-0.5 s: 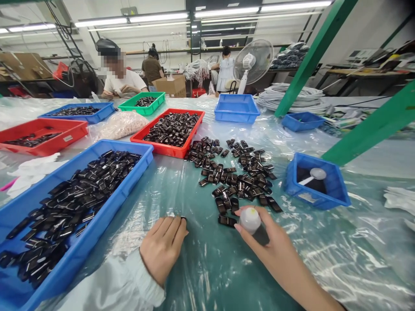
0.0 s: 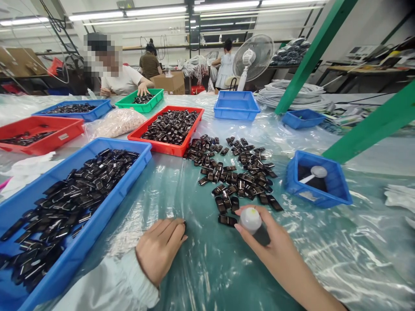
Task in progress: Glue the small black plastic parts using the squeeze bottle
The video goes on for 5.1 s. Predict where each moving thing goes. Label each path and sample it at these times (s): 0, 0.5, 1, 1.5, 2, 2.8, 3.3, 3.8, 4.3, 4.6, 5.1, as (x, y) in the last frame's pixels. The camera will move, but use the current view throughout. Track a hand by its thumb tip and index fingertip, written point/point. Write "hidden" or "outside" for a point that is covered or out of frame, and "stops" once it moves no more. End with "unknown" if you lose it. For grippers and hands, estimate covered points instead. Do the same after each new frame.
translucent squeeze glue bottle: (250, 219) (251, 222) (245, 250) (243, 250) stops
small black plastic part: (184, 225) (184, 227) (186, 228) (186, 230) (192, 241) (193, 245) (192, 243) (191, 242) (192, 246) stops
left hand: (187, 234)/(187, 230) (183, 226)/(187, 223) (187, 230)/(189, 221) (188, 232)/(190, 224) (192, 244)/(197, 235) (193, 250)/(197, 241) (192, 250)/(198, 236) (193, 245)/(194, 236) (192, 251)/(201, 237) stops
right hand: (239, 223)/(240, 213) (241, 227)/(241, 211) (233, 252)/(228, 233) (233, 252)/(227, 235) (239, 244)/(235, 238) (238, 240)/(232, 239) (236, 243)/(232, 239) (236, 246)/(233, 239) (237, 249)/(233, 240) (237, 245)/(234, 240) (238, 242)/(234, 239)

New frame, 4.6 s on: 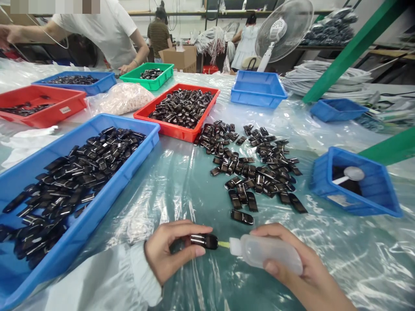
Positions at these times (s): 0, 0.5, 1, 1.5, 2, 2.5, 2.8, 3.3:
translucent squeeze glue bottle: (266, 253) (265, 253) (268, 251) (281, 209) (279, 213) stops
small black plastic part: (204, 241) (205, 241) (202, 236) (176, 202) (181, 205) (188, 214) (193, 224) (197, 237)
left hand: (204, 246)/(214, 230) (204, 247)/(214, 229) (202, 239)/(211, 225) (179, 203)/(182, 196) (180, 207)/(188, 200) (187, 217)/(194, 207) (192, 227)/(201, 218) (195, 236)/(206, 226)
right hand: (260, 250)/(251, 240) (262, 247)/(251, 239) (262, 246)/(255, 237) (270, 216)/(275, 202) (230, 239)/(218, 228) (207, 216)/(208, 220) (204, 227)/(207, 235) (207, 235)/(211, 235)

